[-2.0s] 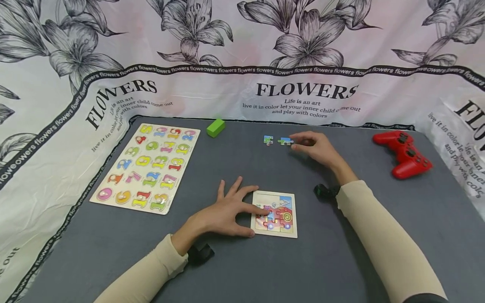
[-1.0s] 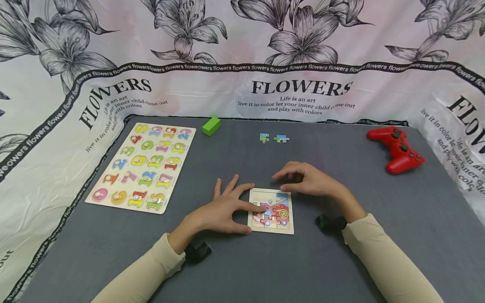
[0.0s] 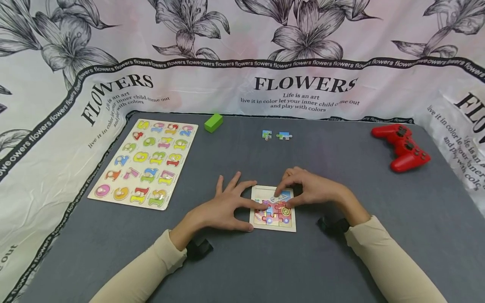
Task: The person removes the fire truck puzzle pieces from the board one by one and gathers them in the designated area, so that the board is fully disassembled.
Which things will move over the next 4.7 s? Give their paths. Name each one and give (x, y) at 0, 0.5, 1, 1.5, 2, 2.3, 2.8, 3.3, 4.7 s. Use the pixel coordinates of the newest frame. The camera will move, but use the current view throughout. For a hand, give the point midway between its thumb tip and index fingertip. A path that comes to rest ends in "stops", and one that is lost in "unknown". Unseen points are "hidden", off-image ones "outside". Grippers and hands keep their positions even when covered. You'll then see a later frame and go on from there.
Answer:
blue corner puzzle piece with white ladder: (284, 195) (285, 196) (286, 196) (287, 196) (285, 195) (285, 195) (284, 195) (284, 195) (304, 154)
right hand: (283, 201) (285, 201) (286, 203) (286, 203) (284, 198) (285, 198) (284, 198) (284, 198) (307, 154)

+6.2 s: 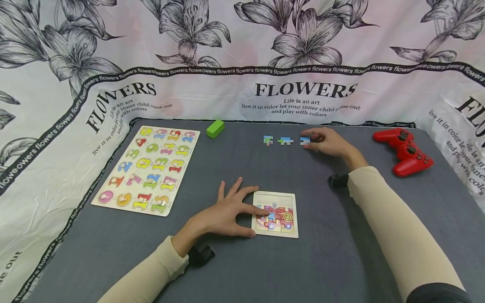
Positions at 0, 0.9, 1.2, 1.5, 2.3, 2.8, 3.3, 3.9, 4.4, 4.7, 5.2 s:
right hand: (306, 140) (292, 139) (291, 141) (293, 139) (278, 179) (272, 204) (272, 208) stops

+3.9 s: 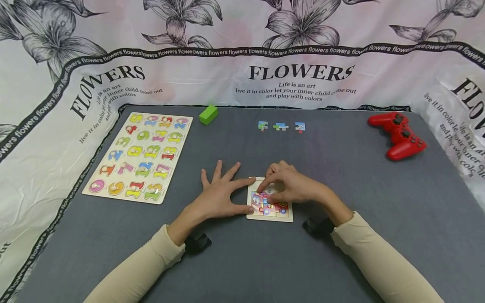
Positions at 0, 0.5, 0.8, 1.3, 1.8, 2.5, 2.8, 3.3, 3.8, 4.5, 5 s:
red and white truck cab puzzle piece: (257, 198) (257, 198) (257, 198) (257, 198) (257, 198) (258, 199) (258, 199) (263, 195) (269, 171) (264, 147) (264, 144)
right hand: (267, 197) (267, 197) (267, 197) (267, 197) (265, 198) (262, 200) (262, 199) (266, 194) (270, 171) (266, 146) (270, 144)

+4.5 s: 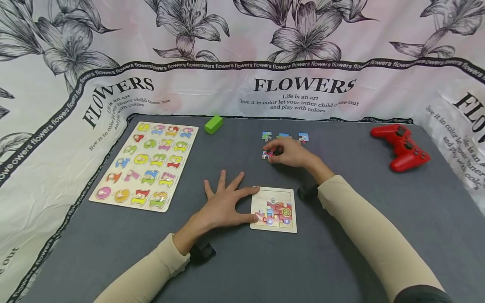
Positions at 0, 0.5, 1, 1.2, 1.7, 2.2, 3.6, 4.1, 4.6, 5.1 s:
right hand: (270, 155) (274, 153) (272, 151) (271, 150) (273, 148) (284, 151) (276, 206) stops

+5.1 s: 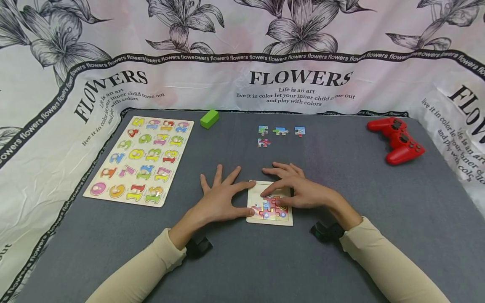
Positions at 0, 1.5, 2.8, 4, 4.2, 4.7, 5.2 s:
red and blue truck body puzzle piece: (269, 203) (271, 202) (271, 194) (281, 150) stops
right hand: (273, 198) (272, 201) (274, 192) (282, 149) (282, 148) (286, 148) (286, 145)

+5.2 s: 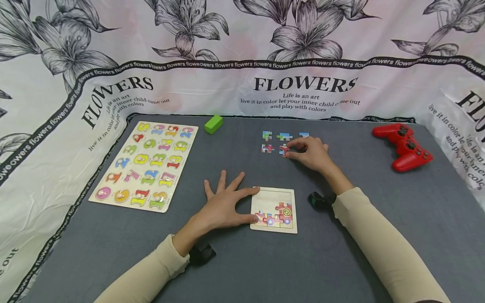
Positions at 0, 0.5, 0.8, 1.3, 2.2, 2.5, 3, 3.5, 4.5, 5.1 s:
right hand: (290, 150) (290, 149) (293, 149) (286, 188) (288, 209) stops

